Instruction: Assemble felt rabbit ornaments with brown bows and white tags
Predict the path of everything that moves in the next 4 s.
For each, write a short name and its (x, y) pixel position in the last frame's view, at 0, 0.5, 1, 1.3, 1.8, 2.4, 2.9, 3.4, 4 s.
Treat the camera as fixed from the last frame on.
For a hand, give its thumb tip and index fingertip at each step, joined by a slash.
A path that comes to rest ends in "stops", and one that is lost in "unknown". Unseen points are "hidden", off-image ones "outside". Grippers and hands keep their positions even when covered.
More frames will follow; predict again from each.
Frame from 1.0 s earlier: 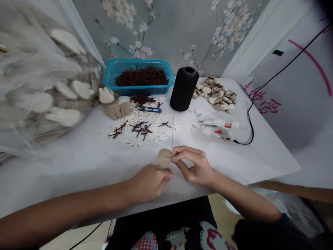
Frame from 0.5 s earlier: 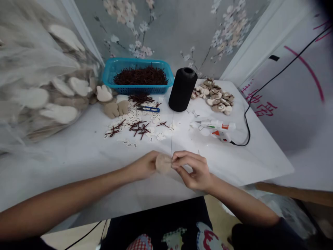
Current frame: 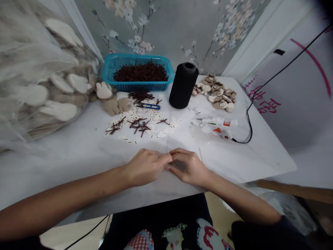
tan and white felt rabbit: (168, 165) (173, 157) (173, 155) (173, 155) (170, 148) (160, 140) (159, 128) (158, 123) (131, 52)
left hand: (164, 160)/(167, 163) (172, 150)/(168, 153) (171, 150)/(166, 154) (168, 150)/(162, 155) (165, 141)/(161, 148) (162, 120)/(151, 128) (155, 107)/(148, 119) (157, 102)/(152, 97) (130, 56)/(122, 34)
right hand: (169, 165)/(167, 164) (180, 156)/(177, 156) (184, 150)/(184, 155) (183, 154)/(185, 159) (172, 147)/(171, 142) (164, 139)/(165, 142) (160, 132)/(163, 136) (162, 120)/(165, 126) (137, 58)/(156, 79)

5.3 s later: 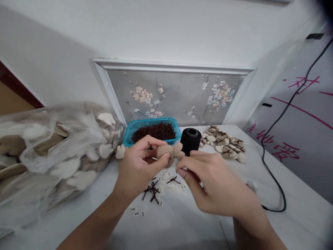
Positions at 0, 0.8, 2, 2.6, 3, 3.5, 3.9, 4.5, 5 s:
tan and white felt rabbit: (169, 152) (178, 170) (176, 176) (163, 145) (166, 151) (176, 164) (173, 164) (177, 167) (175, 185)
black thread strand: hidden hidden (177, 148) (170, 157) hidden hidden hidden hidden (173, 155)
left hand: (170, 156)/(165, 149) (175, 171)/(180, 167) (169, 185)/(170, 189) (159, 148)/(157, 143) (164, 153)/(165, 146) (173, 167)/(177, 158) (176, 166)/(177, 158) (171, 170)/(174, 170) (166, 195)/(166, 202)
right hand: (183, 172)/(186, 181) (187, 157)/(185, 164) (188, 156)/(188, 164) (177, 162)/(174, 170) (185, 162)/(180, 169) (191, 156)/(187, 165) (185, 167)/(182, 178) (185, 156)/(186, 165) (187, 166)/(185, 176)

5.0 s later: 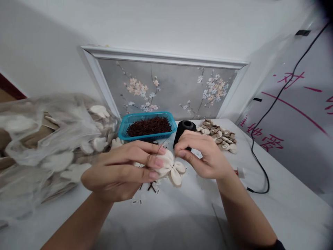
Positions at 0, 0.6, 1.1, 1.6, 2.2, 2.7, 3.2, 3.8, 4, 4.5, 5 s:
tan and white felt rabbit: (170, 167) (164, 159) (158, 144) (168, 162) (167, 166) (164, 149) (164, 143) (168, 148) (176, 152) (184, 211) (181, 188)
white hot glue gun: (240, 174) (240, 174) (240, 174) (240, 174) (240, 174) (240, 174) (240, 174) (240, 174) (240, 174) (237, 172) (237, 188)
black thread strand: (168, 142) hidden hidden hidden (166, 150) hidden hidden hidden hidden (179, 176) (178, 167)
left hand: (161, 176)/(161, 181) (153, 162)/(158, 170) (155, 148)/(158, 142) (160, 161)/(169, 163) (158, 172)/(163, 184) (161, 154)/(162, 149) (166, 148)/(167, 146) (171, 152)/(158, 141) (182, 162)/(170, 150) (173, 209)/(184, 215) (181, 189)/(177, 189)
right hand: (180, 152)/(179, 161) (167, 163)/(172, 171) (171, 149)/(167, 155) (175, 150)/(172, 157) (179, 156)/(177, 164) (173, 143)/(172, 152) (173, 146)/(167, 148) (178, 146)/(179, 123) (185, 161)/(188, 134) (236, 184)/(250, 179) (225, 192)/(236, 207)

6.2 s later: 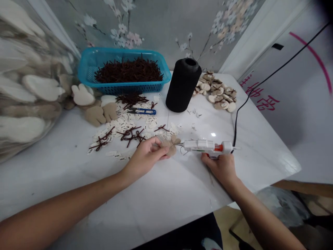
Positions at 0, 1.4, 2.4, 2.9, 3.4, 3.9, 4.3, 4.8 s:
tan and white felt rabbit: (170, 146) (168, 142) (168, 143) (167, 142) (167, 142) (172, 152) (174, 157) (104, 148)
white hot glue gun: (209, 147) (210, 150) (212, 149) (212, 147) (226, 139) (227, 128) (229, 135) (229, 135)
black thread strand: (168, 124) (169, 122) (168, 122) (169, 122) (168, 121) (168, 127) (168, 131) hidden
left hand: (171, 148)/(162, 151) (172, 149)/(162, 153) (172, 148)/(162, 153) (171, 149)/(162, 153) (170, 148)/(162, 152) (174, 162)/(165, 162) (177, 170)/(164, 169) (108, 149)/(99, 156)
right hand: (205, 154)/(212, 162) (206, 155)/(212, 160) (207, 154)/(213, 160) (207, 154)/(213, 160) (216, 142)/(221, 150) (219, 136)/(232, 138) (197, 152)/(196, 151) (138, 163)/(135, 161)

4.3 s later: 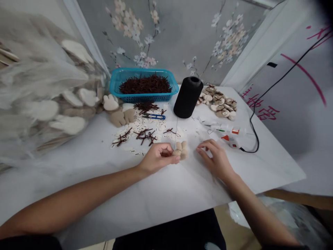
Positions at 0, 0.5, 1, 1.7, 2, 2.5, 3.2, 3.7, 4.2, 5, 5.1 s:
tan and white felt rabbit: (180, 151) (128, 139) (124, 140) (137, 153) (139, 156) (140, 156) (140, 156) (141, 169) (143, 175) (151, 171) (152, 171)
small white tag: hidden hidden hidden (151, 152) (146, 158) (143, 161) (143, 161) (144, 174) (145, 182) (151, 177) (152, 178)
brown cord bow: (170, 131) (170, 131) (170, 131) (170, 131) hidden hidden hidden (168, 135) (171, 136) (170, 151) (171, 151)
left hand: (182, 161)/(172, 161) (131, 141)/(124, 146) (128, 144)/(121, 150) (140, 158)/(130, 162) (143, 160)/(132, 166) (144, 162)/(135, 167) (143, 164)/(136, 169) (140, 175)/(134, 177) (141, 182)/(137, 183) (148, 175)/(148, 176) (148, 175)/(148, 176)
right hand: (200, 150)/(199, 150) (150, 156)/(147, 155) (144, 158)/(143, 157) (155, 151)/(154, 151) (149, 156)/(149, 157) (146, 158)/(147, 157) (143, 161)/(153, 142) (166, 135)/(166, 131) (170, 139)/(170, 140) (172, 151)/(170, 153) (172, 150)/(171, 151)

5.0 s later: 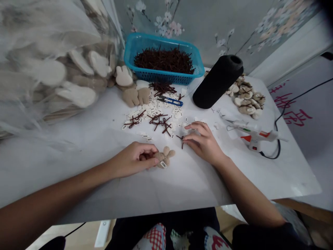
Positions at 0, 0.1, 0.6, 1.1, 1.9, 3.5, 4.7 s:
tan and white felt rabbit: (163, 158) (164, 158) (163, 159) (161, 159) (160, 161) (168, 160) (176, 162)
brown cord bow: (182, 140) (182, 139) (182, 139) (165, 154) (162, 156) (164, 166) hidden
left hand: (160, 162)/(159, 163) (160, 162)/(160, 163) (163, 160)/(157, 164) (160, 159)/(151, 167) (159, 159)/(149, 167) (153, 163)/(158, 163) (167, 167)/(175, 163)
right hand: (186, 141)/(184, 142) (186, 139)/(185, 140) (186, 139)/(186, 140) (171, 155)/(169, 157) (167, 155)/(165, 158) (192, 140)/(189, 142) (180, 163)/(177, 161)

